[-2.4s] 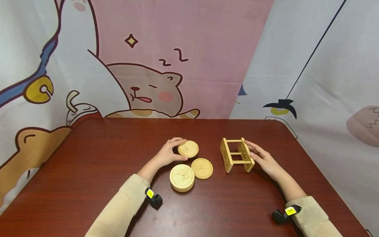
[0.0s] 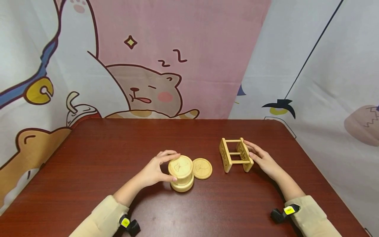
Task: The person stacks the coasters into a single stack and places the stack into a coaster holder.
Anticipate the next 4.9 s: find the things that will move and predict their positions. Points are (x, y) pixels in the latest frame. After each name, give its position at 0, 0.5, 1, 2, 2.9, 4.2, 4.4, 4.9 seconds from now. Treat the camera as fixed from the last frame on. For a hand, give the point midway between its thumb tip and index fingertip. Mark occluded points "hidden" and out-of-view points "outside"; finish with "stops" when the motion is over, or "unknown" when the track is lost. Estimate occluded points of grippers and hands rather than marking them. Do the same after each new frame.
left hand: (183, 168) (183, 172) (184, 175) (183, 176) (187, 152) (204, 160) (205, 162) (206, 166)

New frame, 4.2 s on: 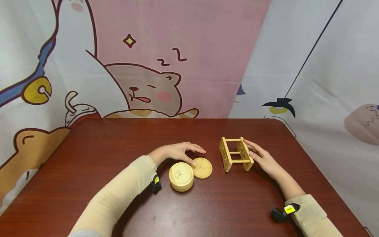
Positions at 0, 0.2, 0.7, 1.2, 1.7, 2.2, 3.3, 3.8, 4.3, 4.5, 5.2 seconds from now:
round bamboo coaster with leaf engraving: (202, 168) (202, 168) (202, 168) (203, 167) (204, 165) (203, 164) (202, 163) (200, 159) (200, 154) (199, 153) (197, 151)
left hand: (204, 160) (205, 162) (206, 166) (206, 166) (207, 165) (207, 164) (207, 163) (205, 159) (204, 155) (204, 153) (201, 151)

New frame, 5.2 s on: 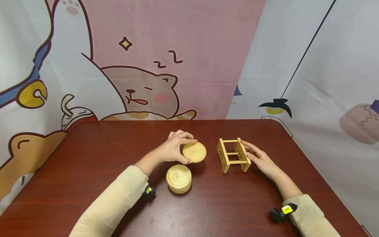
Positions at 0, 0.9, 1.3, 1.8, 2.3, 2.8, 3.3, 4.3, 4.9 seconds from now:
round bamboo coaster with leaf engraving: (194, 152) (192, 156) (188, 158) (183, 161) (180, 167) (178, 171) (178, 173) stops
left hand: (199, 153) (195, 157) (192, 159) (187, 164) (184, 169) (183, 173) (182, 175) stops

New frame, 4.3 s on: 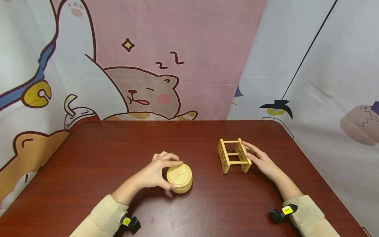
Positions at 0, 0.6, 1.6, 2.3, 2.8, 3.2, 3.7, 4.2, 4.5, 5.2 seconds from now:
left hand: (183, 176) (183, 176) (179, 174) (176, 171) (177, 172) (178, 174) (178, 173) (178, 173) (179, 174) (182, 173)
right hand: (249, 148) (249, 148) (253, 146) (251, 145) (238, 152) (225, 162) (210, 172) (198, 177) (194, 178) (191, 179)

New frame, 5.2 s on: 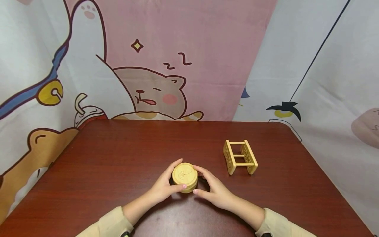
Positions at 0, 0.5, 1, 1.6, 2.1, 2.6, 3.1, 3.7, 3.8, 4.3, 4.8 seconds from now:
round bamboo coaster with leaf engraving: (185, 174) (185, 174) (185, 175) (185, 174) (185, 174) (185, 172) (183, 170) (182, 165) (182, 164) (188, 160) (189, 161)
stack of round bamboo coasters: (185, 178) (185, 178) (185, 178) (185, 178) (185, 177) (185, 177) (185, 174) (185, 170) (186, 169) (193, 165) (195, 166)
left hand: (188, 173) (190, 173) (191, 173) (191, 174) (191, 173) (191, 172) (189, 168) (187, 163) (187, 162) (194, 158) (196, 160)
right hand: (197, 179) (196, 180) (196, 180) (195, 180) (196, 180) (197, 178) (199, 175) (199, 170) (199, 169) (202, 165) (202, 167)

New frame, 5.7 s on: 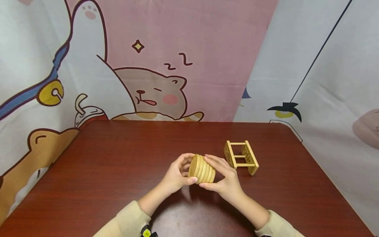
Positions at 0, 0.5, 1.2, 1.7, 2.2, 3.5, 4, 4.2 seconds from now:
round bamboo coaster with leaf engraving: (194, 167) (196, 167) (197, 169) (201, 167) (210, 161) (230, 148) (233, 146) (233, 146)
stack of round bamboo coasters: (202, 170) (203, 170) (206, 169) (209, 168) (218, 162) (238, 149) (241, 147) (241, 147)
left hand: (202, 168) (204, 168) (209, 169) (214, 168) (222, 163) (243, 148) (246, 146) (246, 146)
right hand: (206, 172) (207, 173) (209, 173) (211, 172) (220, 166) (242, 153) (246, 151) (246, 150)

